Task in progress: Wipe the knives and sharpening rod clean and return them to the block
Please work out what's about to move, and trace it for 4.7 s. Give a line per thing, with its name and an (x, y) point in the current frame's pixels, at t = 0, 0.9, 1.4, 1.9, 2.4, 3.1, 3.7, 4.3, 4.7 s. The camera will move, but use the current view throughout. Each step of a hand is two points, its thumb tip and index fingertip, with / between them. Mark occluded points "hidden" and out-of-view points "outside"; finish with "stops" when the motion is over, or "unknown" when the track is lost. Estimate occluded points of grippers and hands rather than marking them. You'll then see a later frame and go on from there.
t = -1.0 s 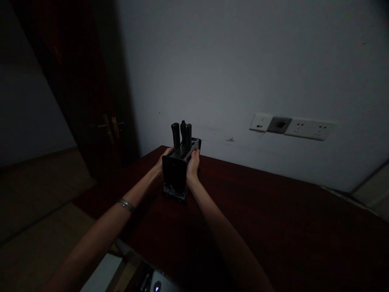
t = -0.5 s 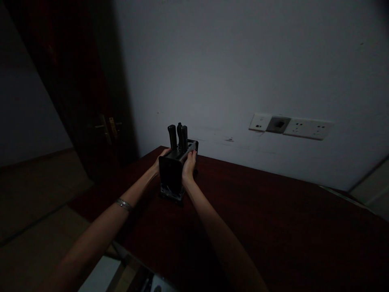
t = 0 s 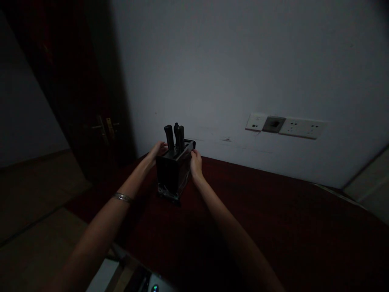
black and white cloth: hidden outside outside outside (178, 233) (155, 219) stops
left hand: (166, 141)/(169, 143) outside outside (313, 289)/(319, 291) (159, 217)/(164, 215) (182, 224)/(185, 223) (232, 189)/(229, 182) stops

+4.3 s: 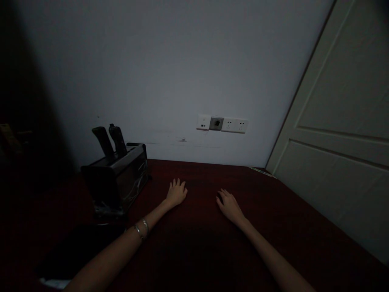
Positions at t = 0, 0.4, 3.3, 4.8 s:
steel cleaver with black handle: (104, 142) (104, 142) (102, 141) (44, 77)
left hand: (186, 189)/(184, 183) (186, 189)/(184, 183) (102, 138)/(107, 136) outside/(24, 1)

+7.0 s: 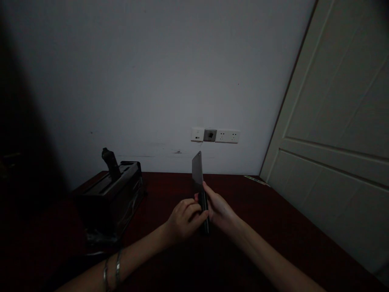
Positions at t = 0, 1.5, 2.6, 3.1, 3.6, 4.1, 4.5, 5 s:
black and white cloth: (79, 269) hidden (189, 179) (206, 197) (204, 194) (201, 188) (202, 194) (195, 189)
steel cleaver with black handle: (199, 182) (201, 206) (202, 209) (206, 212) (204, 211) (203, 210) (204, 213) (200, 212)
right hand: (202, 182)/(196, 195) (207, 210)/(206, 219) (208, 210)/(205, 221) (210, 209)/(206, 220) (208, 210)/(204, 223) (207, 209)/(203, 226) (206, 211)/(203, 226) (206, 213)/(204, 228)

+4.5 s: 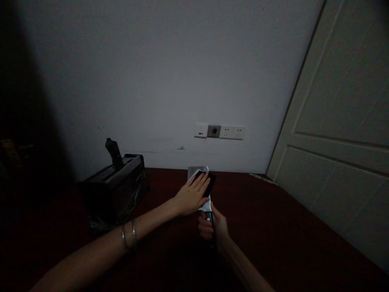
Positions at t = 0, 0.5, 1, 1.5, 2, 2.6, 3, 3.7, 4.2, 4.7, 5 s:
black and white cloth: (204, 186) (197, 180) (192, 183) (198, 192) (202, 191) (201, 191) (204, 192) (203, 183) (205, 174) (201, 178) (203, 191)
left hand: (208, 197)/(209, 177) (203, 192)/(202, 175) (196, 196)/(197, 177) (200, 207)/(204, 189) (201, 203)/(207, 186) (204, 204)/(208, 183) (208, 206)/(211, 185) (209, 201)/(211, 179) (209, 190)/(213, 171) (203, 194)/(209, 175) (203, 209)/(210, 188)

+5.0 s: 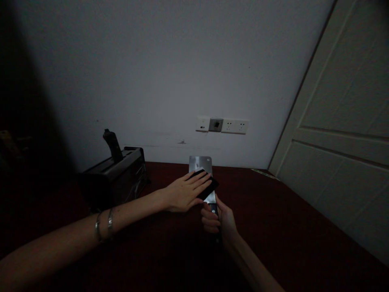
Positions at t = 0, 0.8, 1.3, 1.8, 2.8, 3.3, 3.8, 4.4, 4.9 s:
black and white cloth: (205, 184) (196, 166) (196, 167) (205, 184) (205, 185) (198, 163) (198, 175) (201, 200) (206, 192)
steel cleaver with black handle: (207, 196) (197, 199) (196, 201) (207, 197) (205, 198) (199, 197) (205, 192) (208, 186) (207, 192)
left hand: (204, 202)/(212, 182) (201, 179)/(204, 162) (201, 178)/(203, 163) (207, 199)/(214, 179) (206, 205)/(215, 182) (202, 178)/(205, 159) (196, 194)/(204, 170) (197, 224)/(212, 198) (202, 212)/(215, 189)
right hand: (212, 194)/(210, 210) (206, 201)/(204, 218) (205, 202)/(203, 219) (212, 197)/(209, 212) (210, 197)/(206, 214) (208, 199)/(206, 215) (213, 194)/(212, 210) stops

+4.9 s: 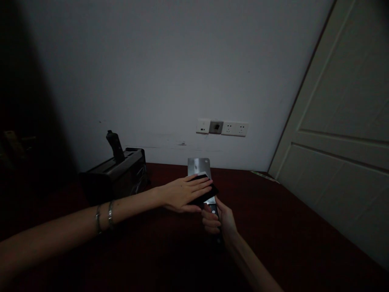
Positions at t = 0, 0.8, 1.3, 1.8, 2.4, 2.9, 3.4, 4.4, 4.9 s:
black and white cloth: (204, 190) (208, 191) (196, 162) (189, 155) (179, 200) (153, 227) stops
steel cleaver with black handle: (206, 193) (205, 191) (199, 197) (202, 193) (203, 191) (209, 188) (204, 186) (195, 185) (187, 182)
left hand: (201, 213)/(214, 190) (211, 218)/(219, 190) (202, 174)/(205, 158) (188, 156)/(191, 152) (185, 200)/(186, 193) (185, 191)/(189, 206) (194, 195)/(202, 208) (187, 192)/(193, 210) (179, 187)/(182, 204)
right hand: (214, 197)/(212, 211) (211, 197)/(209, 212) (209, 200)/(207, 216) (212, 195)/(210, 212) (212, 192)/(207, 207) (213, 186)/(207, 199) (201, 195)/(196, 203) (207, 199)/(198, 211) unknown

